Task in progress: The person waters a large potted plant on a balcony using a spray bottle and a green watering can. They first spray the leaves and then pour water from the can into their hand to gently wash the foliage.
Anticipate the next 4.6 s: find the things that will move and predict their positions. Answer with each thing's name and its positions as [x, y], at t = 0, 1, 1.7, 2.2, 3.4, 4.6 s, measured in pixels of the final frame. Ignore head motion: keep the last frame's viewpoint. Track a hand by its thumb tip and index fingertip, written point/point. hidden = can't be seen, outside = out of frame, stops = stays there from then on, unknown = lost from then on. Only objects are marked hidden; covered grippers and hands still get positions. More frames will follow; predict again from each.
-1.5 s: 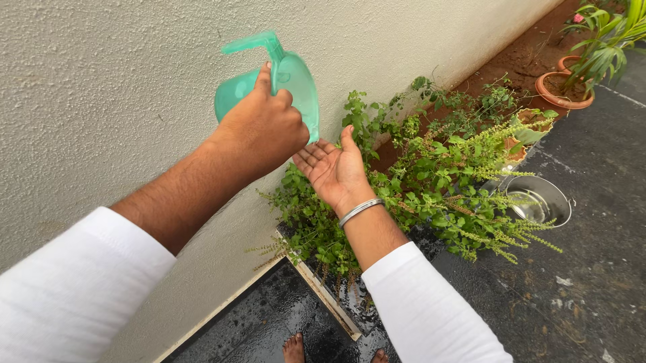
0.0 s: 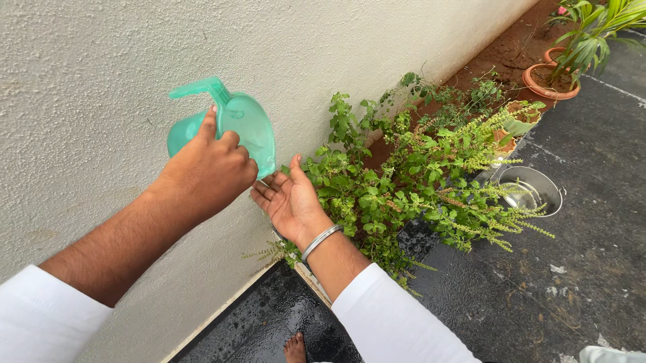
green plastic mug: [223, 136] [260, 124] [287, 121] [307, 115] [336, 113] [400, 124]
left hand: [232, 174]/[226, 172] [271, 167]/[267, 162] [298, 169]/[293, 162] [317, 165]/[312, 159] [346, 164]/[341, 157] [409, 181]/[405, 173]
right hand: [300, 154]/[257, 168] [348, 152]/[306, 160] [367, 153]/[326, 159] [390, 157]/[344, 160] [417, 160]/[361, 159] [473, 177]/[410, 166]

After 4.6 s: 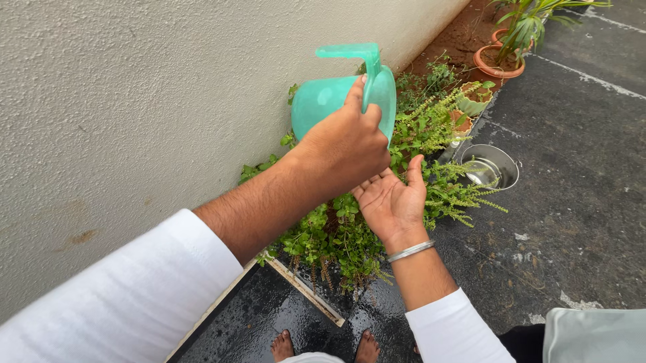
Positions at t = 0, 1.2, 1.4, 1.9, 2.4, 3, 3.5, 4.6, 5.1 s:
green plastic mug: [344, 107] [340, 79] [327, 72] [297, 62] [274, 50] [253, 43] [247, 36] [230, 32] [210, 33]
left hand: [359, 163]/[354, 155] [357, 133]/[353, 124] [342, 125]/[339, 117] [310, 113]/[310, 107] [294, 97]/[291, 94] [275, 87]/[271, 83] [268, 83]/[263, 82] [250, 71]/[244, 74] [233, 78]/[226, 78]
right hand: [424, 154]/[364, 149] [417, 127]/[362, 122] [409, 117]/[355, 115] [388, 105]/[337, 108] [366, 94]/[319, 106] [349, 87]/[304, 101] [339, 93]/[297, 101] [326, 83]/[289, 90] [307, 85]/[271, 96]

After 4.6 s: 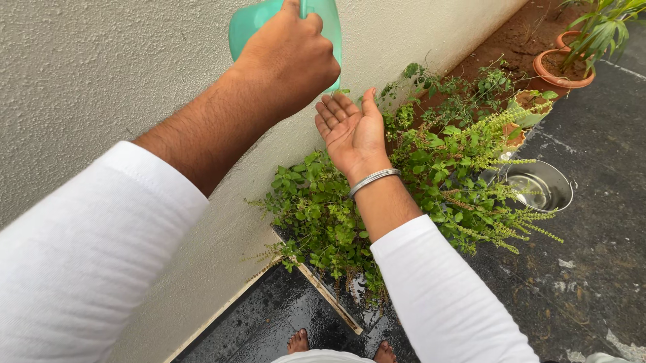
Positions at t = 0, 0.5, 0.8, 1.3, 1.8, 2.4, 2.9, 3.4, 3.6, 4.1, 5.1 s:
green plastic mug: [287, 34] [265, 35] [253, 44] [238, 59] [235, 55] [245, 49] [252, 61] [265, 52] [271, 41] [254, 231] [385, 319]
left hand: [302, 76]/[295, 78] [283, 81]/[277, 82] [274, 93]/[270, 89] [260, 104]/[256, 100] [256, 95]/[251, 93] [294, 95]/[286, 79] [290, 113]/[297, 83] [310, 104]/[304, 84] [329, 79]/[319, 72] [276, 250]/[257, 249] outside/[387, 326]
right hand: [375, 91]/[334, 95] [355, 92]/[315, 100] [342, 97]/[307, 106] [331, 107]/[294, 113] [324, 99]/[287, 110] [335, 77]/[295, 76] [308, 78]/[281, 82] [351, 80]/[303, 79] [389, 74]/[336, 83] [360, 246]/[365, 223] [416, 311]/[415, 326]

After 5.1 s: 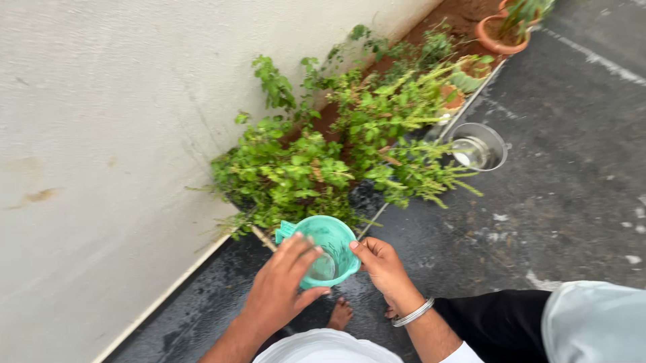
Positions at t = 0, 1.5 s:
green plastic mug: [322, 252] [548, 189]
left hand: [325, 293]/[317, 255] [363, 296]/[351, 287]
right hand: [354, 244]/[353, 258] [588, 207]/[574, 208]

